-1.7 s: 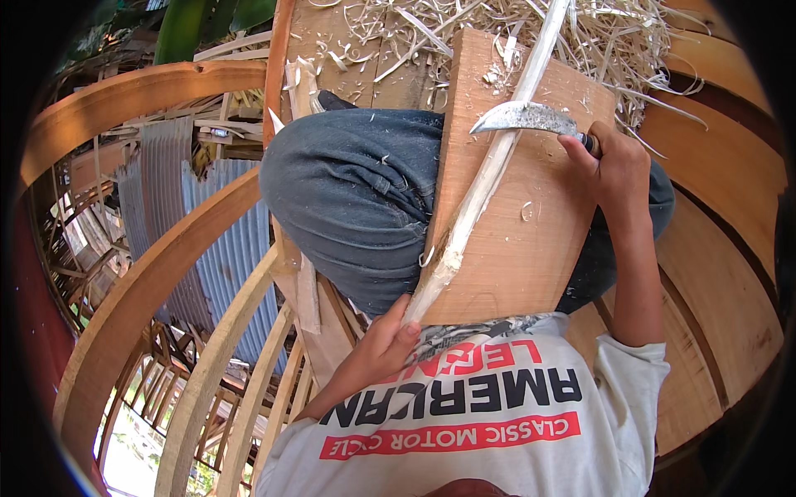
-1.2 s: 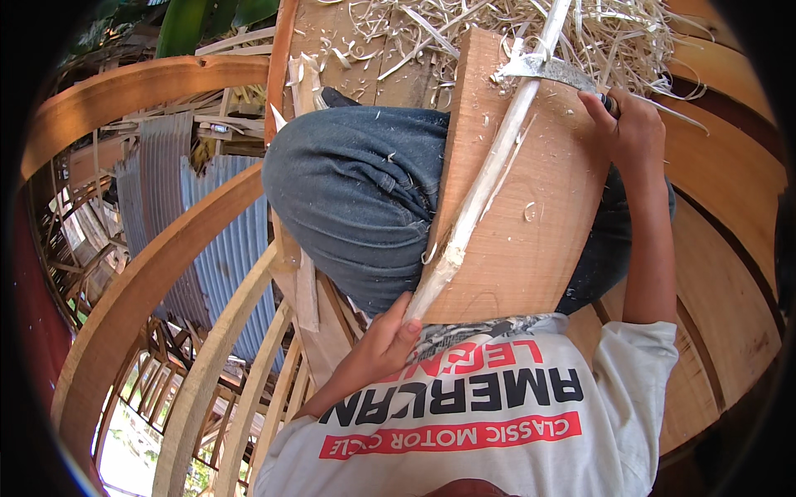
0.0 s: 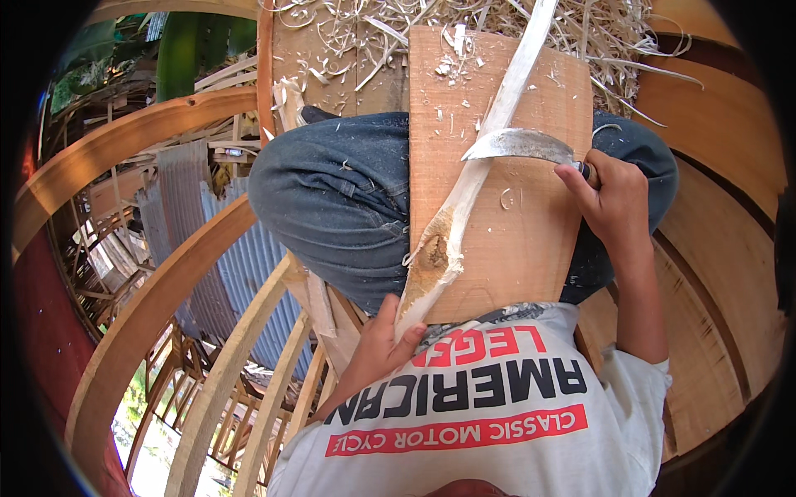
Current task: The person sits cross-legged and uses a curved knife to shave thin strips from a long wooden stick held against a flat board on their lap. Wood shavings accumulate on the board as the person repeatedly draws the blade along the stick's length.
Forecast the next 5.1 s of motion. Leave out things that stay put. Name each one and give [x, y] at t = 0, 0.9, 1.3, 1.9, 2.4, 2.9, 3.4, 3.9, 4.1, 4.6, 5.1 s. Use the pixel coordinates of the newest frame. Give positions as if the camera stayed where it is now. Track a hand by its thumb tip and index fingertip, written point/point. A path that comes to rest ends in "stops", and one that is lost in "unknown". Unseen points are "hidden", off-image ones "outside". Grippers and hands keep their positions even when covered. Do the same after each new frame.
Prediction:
long pale wooden stick: [479, 162] [466, 144] [506, 148] [467, 145] [465, 145] [466, 136] [479, 146] [477, 142] [464, 154] [469, 141] [481, 128]
curved knife: [541, 147] [538, 50] [615, 16] [552, 147] [500, 138] [544, 42] [562, 105] [504, 175] [516, 141] [567, 27] [645, 26]
left hand: [424, 323]/[408, 307] [421, 316]/[405, 300] [428, 324]/[411, 308] [405, 316]/[392, 306] [402, 322]/[390, 309] [408, 322]/[394, 307] [407, 322]/[393, 304] [406, 323]/[393, 305] [403, 324]/[391, 305] [411, 324]/[395, 308] [417, 321]/[401, 305]
right hand: [552, 168]/[596, 186] [555, 67]/[609, 93] [627, 50]/[658, 97] [566, 184]/[583, 199] [525, 161]/[565, 175] [573, 55]/[607, 86] [586, 134]/[615, 167] [530, 194]/[575, 207] [537, 163]/[582, 181] [582, 46]/[623, 73] [647, 50]/[659, 84]

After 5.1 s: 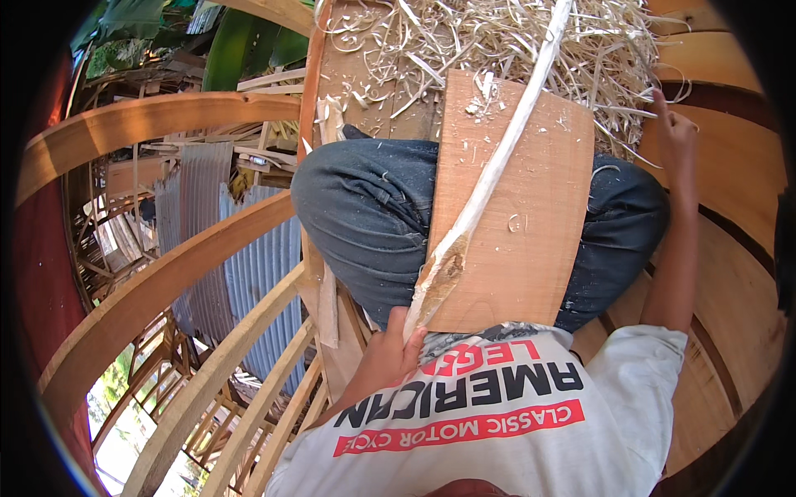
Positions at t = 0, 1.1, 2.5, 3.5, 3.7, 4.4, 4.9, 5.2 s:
long pale wooden stick: [498, 162] [499, 140] [506, 140] [488, 127] [484, 120] [447, 124] [424, 127] [445, 117]
curved knife: [649, 72] [581, 118] [499, 189] [501, 165] [509, 145] [468, 159] [566, 43] [523, 118]
left hand: [422, 329]/[409, 314] [412, 291]/[412, 293] [395, 256]/[388, 289] [386, 253]/[382, 290] [388, 252]/[385, 289] [360, 243]/[367, 286] [355, 244]/[370, 286] [361, 246]/[376, 286]
right hand: [648, 95]/[660, 127] [589, 163]/[596, 170] [523, 214]/[551, 224] [526, 192]/[559, 202] [549, 159]/[579, 173] [495, 182]/[531, 186] [577, 85]/[594, 111] [545, 149]/[572, 160]

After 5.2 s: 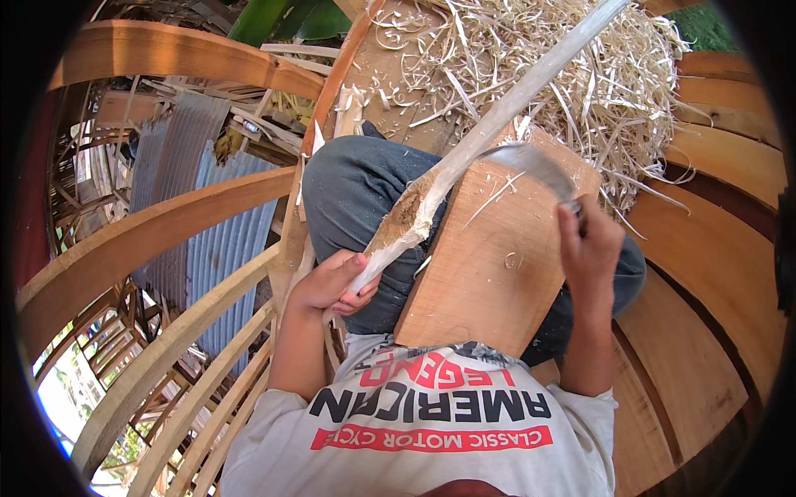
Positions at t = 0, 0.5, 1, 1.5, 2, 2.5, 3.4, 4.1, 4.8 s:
long pale wooden stick: [473, 147] [462, 151] [484, 152] [495, 157] [502, 158] [518, 164] [522, 126] [513, 138] [468, 125]
curved knife: [545, 170] [527, 145] [495, 184] [568, 134] [503, 203] [664, 137] [533, 177] [605, 120] [526, 108]
left hand: [359, 252]/[360, 292] [373, 250]/[369, 289] [381, 260]/[378, 291] [390, 264]/[387, 290] [388, 263]/[384, 291] [402, 267]/[397, 288] [380, 261]/[375, 293] [377, 255]/[373, 290] [364, 240]/[363, 282]
right hand: [557, 204]/[576, 220] [554, 168]/[574, 190] [514, 214]/[542, 227] [578, 168]/[592, 194] [539, 222]/[563, 239] [643, 161]/[634, 178] [557, 195]/[579, 220] [597, 153]/[612, 185] [535, 126]/[573, 154]

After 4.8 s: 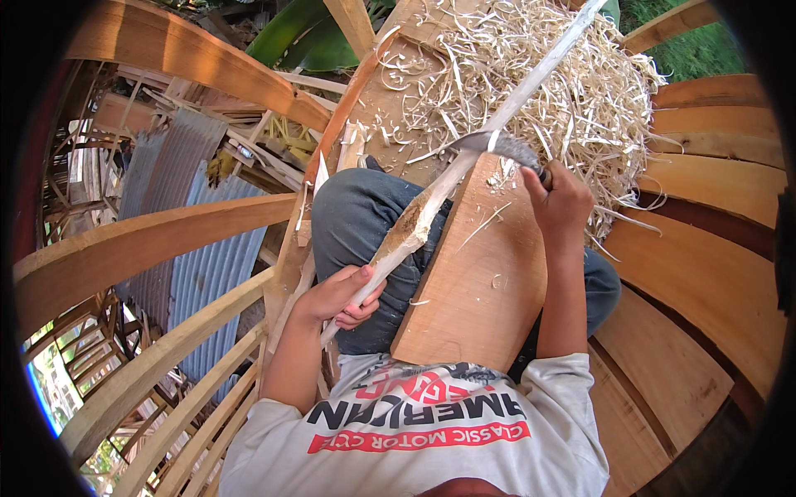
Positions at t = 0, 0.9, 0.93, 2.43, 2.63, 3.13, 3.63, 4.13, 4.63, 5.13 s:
long pale wooden stick: [463, 164] [469, 169] [463, 168] [443, 140] [493, 142] [501, 141] [494, 117] [492, 124] [491, 127] [495, 133]
curved knife: [512, 149] [542, 126] [521, 147] [569, 188] [503, 187] [588, 133] [523, 171] [556, 130] [558, 122] [610, 130]
left hand: [368, 263]/[364, 302] [359, 266]/[355, 307] [357, 264]/[353, 306] [374, 307]/[350, 306] [386, 307]/[358, 310] [384, 310]/[367, 311] stops
right hand: [520, 166]/[552, 189] [538, 159]/[558, 191] [520, 176]/[544, 201] [565, 207]/[572, 230] [529, 198]/[552, 214] [579, 161]/[584, 189] [547, 197]/[563, 186] [546, 182]/[552, 179] [555, 167]/[561, 169] [575, 164]/[577, 171]

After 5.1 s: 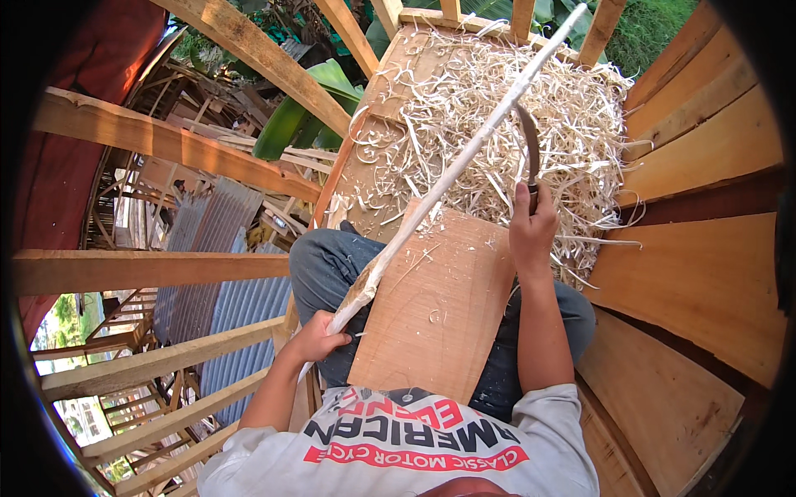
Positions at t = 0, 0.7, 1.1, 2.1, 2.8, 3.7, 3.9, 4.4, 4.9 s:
long pale wooden stick: [442, 186] [445, 179] [442, 177] [433, 191] [445, 208] [430, 210] [433, 207] [436, 199] [443, 206]
curved knife: [532, 152] [448, 198] [445, 198] [445, 212] [430, 240] [438, 224] [443, 222] [455, 208] [529, 179]
left hand: [350, 343]/[337, 340] [347, 342]/[334, 340] [348, 342]/[333, 339] [361, 337]/[363, 331] stops
right hand: [501, 196]/[509, 202] [472, 219]/[481, 218] [475, 216]/[482, 218] [459, 229]/[489, 243] [444, 251]/[477, 252] [450, 236]/[489, 241] [452, 232]/[494, 236] [471, 210]/[513, 227] [525, 199]/[533, 224]

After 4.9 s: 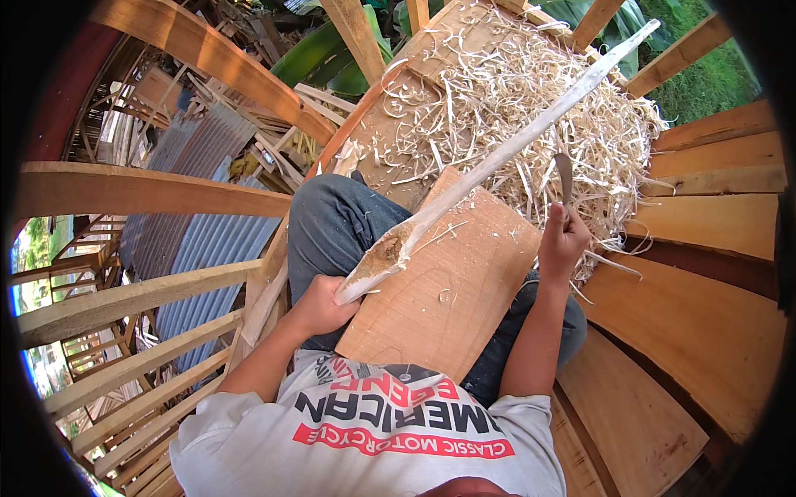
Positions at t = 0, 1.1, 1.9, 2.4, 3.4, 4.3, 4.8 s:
long pale wooden stick: [470, 183] [509, 199] [556, 207] [549, 212] [531, 199] [510, 177] [534, 206]
curved knife: [566, 184] [549, 215] [532, 239] [535, 238] [519, 224] [517, 217] [521, 229]
left hand: [357, 302]/[359, 295] [403, 306]/[414, 277] [450, 308]/[456, 282] [458, 317]/[459, 290] [447, 305]/[452, 291] [425, 284]/[432, 294] [445, 313]/[442, 297]
right hand: [560, 202]/[555, 227] [541, 217]/[548, 229] [535, 227]/[540, 238] [555, 225]/[559, 244] [538, 224]/[540, 237] [523, 223]/[529, 234] [543, 231]/[546, 235]

